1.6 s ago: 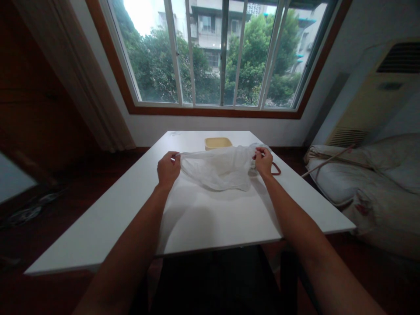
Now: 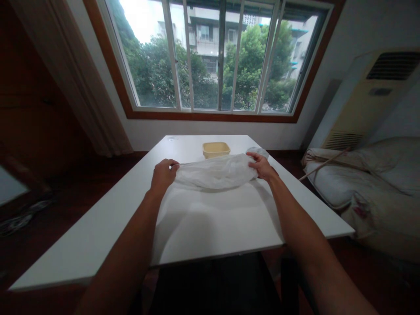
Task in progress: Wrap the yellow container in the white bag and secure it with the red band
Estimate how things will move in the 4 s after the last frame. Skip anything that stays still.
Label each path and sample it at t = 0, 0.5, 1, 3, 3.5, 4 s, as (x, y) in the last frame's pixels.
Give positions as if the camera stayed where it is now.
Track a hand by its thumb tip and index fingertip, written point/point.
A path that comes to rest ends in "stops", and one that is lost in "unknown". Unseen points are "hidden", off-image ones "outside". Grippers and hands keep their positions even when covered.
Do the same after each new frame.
yellow plastic container: (216, 151) (216, 151) (216, 151) (219, 159) (218, 165) (211, 173)
white plastic bag: (216, 171) (217, 174) (215, 168) (237, 151) (224, 153) (211, 154)
left hand: (178, 165)/(178, 166) (185, 163)/(185, 163) (174, 154)/(170, 150) (219, 177)/(206, 146) (218, 187)/(204, 153) (214, 180)/(196, 153)
right hand: (249, 164)/(247, 156) (248, 167)/(245, 166) (245, 167)/(241, 164) (243, 152)/(242, 154) unknown

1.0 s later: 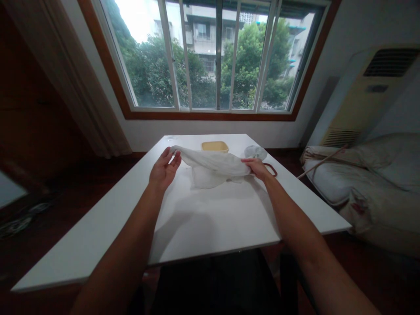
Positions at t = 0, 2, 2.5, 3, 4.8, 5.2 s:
yellow plastic container: (215, 149) (216, 159) (217, 165) (210, 172) stops
white plastic bag: (213, 167) (235, 150) (222, 152) (210, 153) stops
left hand: (173, 154)/(169, 150) (218, 176)/(204, 145) (217, 186)/(202, 153) (213, 179)/(194, 152) (203, 142)/(199, 145) (199, 153)/(193, 157)
right hand: (243, 166)/(240, 163) (241, 151)/(241, 153) unknown

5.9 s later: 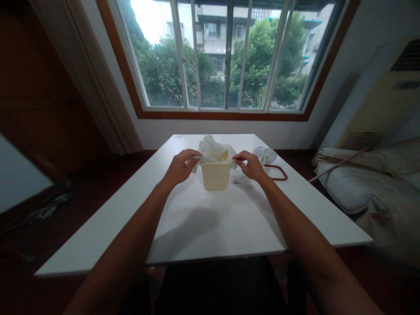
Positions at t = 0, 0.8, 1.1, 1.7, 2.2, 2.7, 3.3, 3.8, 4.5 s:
white plastic bag: (215, 153) (215, 159) (214, 164) (217, 167) (220, 171) (223, 173) (218, 174) (218, 172) (216, 175)
left hand: (199, 159)/(202, 158) (197, 170)/(193, 173) (194, 165)/(190, 157) unknown
right hand: (237, 161)/(232, 160) (242, 165)/(240, 165) (240, 159)/(238, 152) (235, 153)/(233, 148) (230, 169)/(227, 171) unknown

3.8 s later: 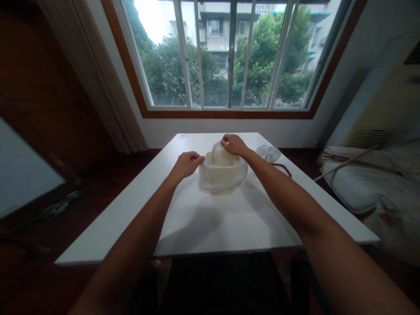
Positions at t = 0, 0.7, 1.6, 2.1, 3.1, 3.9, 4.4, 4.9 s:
left hand: (205, 157)/(201, 162) (200, 175)/(198, 172) (211, 154)/(207, 159) (211, 171)/(207, 151) unknown
right hand: (222, 142)/(222, 144) (235, 162)/(236, 164) (233, 162)/(233, 163) (234, 177)/(233, 153) (220, 175)/(219, 176) unknown

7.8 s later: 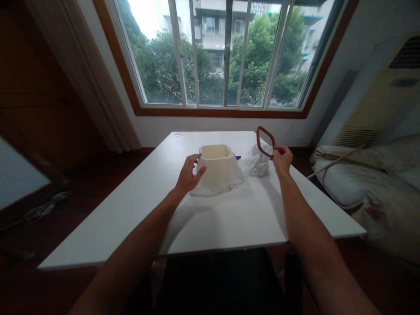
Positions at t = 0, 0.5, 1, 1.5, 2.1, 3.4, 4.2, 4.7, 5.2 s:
yellow plastic container: (216, 166) (216, 166) (216, 166) (216, 166) (216, 166) (216, 166) (219, 167) (269, 154) (270, 155)
white plastic bag: (217, 173) (217, 173) (217, 173) (217, 173) (217, 173) (217, 173) (217, 174) (262, 157) (263, 157)
red band: (266, 143) (233, 140) (216, 151) (216, 151) (216, 151) (219, 152) (219, 154) (272, 138) (272, 144)
left hand: (204, 167)/(201, 155) (211, 169)/(205, 153) (213, 166)/(207, 151) (206, 161)/(205, 152) (206, 158)/(203, 151) (212, 150)/(214, 148) unknown
right hand: (275, 151)/(274, 147) (244, 149)/(241, 145) (231, 149)/(229, 145) (231, 154)/(228, 149) (230, 156)/(229, 154) (223, 148)/(220, 144) (223, 177)/(228, 154) (259, 156)/(289, 148) (261, 160)/(289, 154)

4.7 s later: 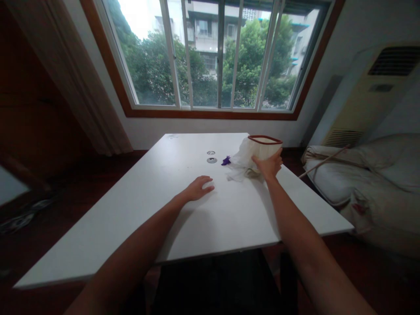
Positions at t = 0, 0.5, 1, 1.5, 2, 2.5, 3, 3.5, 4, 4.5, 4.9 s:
yellow plastic container: (263, 155) (264, 156) (264, 155) (265, 155) (265, 155) (265, 155) (265, 155) (266, 156) (229, 151) (211, 166) (211, 169)
white plastic bag: (256, 158) (257, 159) (256, 157) (260, 158) (260, 158) (260, 158) (260, 158) (257, 160) (226, 157) (209, 174) (211, 175)
red band: (265, 140) (266, 145) (267, 145) (267, 145) (267, 145) (267, 145) (267, 145) (269, 146) (231, 142) (213, 157) (218, 156)
left hand: (213, 187)/(213, 181) (213, 189)/(213, 183) (212, 183)/(211, 178) (202, 178)/(198, 171) (203, 182)/(197, 175) (203, 182)/(197, 174) (198, 173)/(199, 182) (201, 172)/(203, 182) (209, 175)/(198, 156) (210, 183)/(190, 154) (209, 182)/(196, 154)
right hand: (253, 158)/(282, 149) (255, 161)/(281, 155) (253, 152)/(264, 144) (218, 180)/(221, 172) (220, 179)/(227, 171) (221, 179)/(227, 171) (223, 174)/(223, 171) (262, 152)/(265, 148) (237, 159)/(237, 157) (227, 172)/(228, 170) (227, 168)/(223, 164)

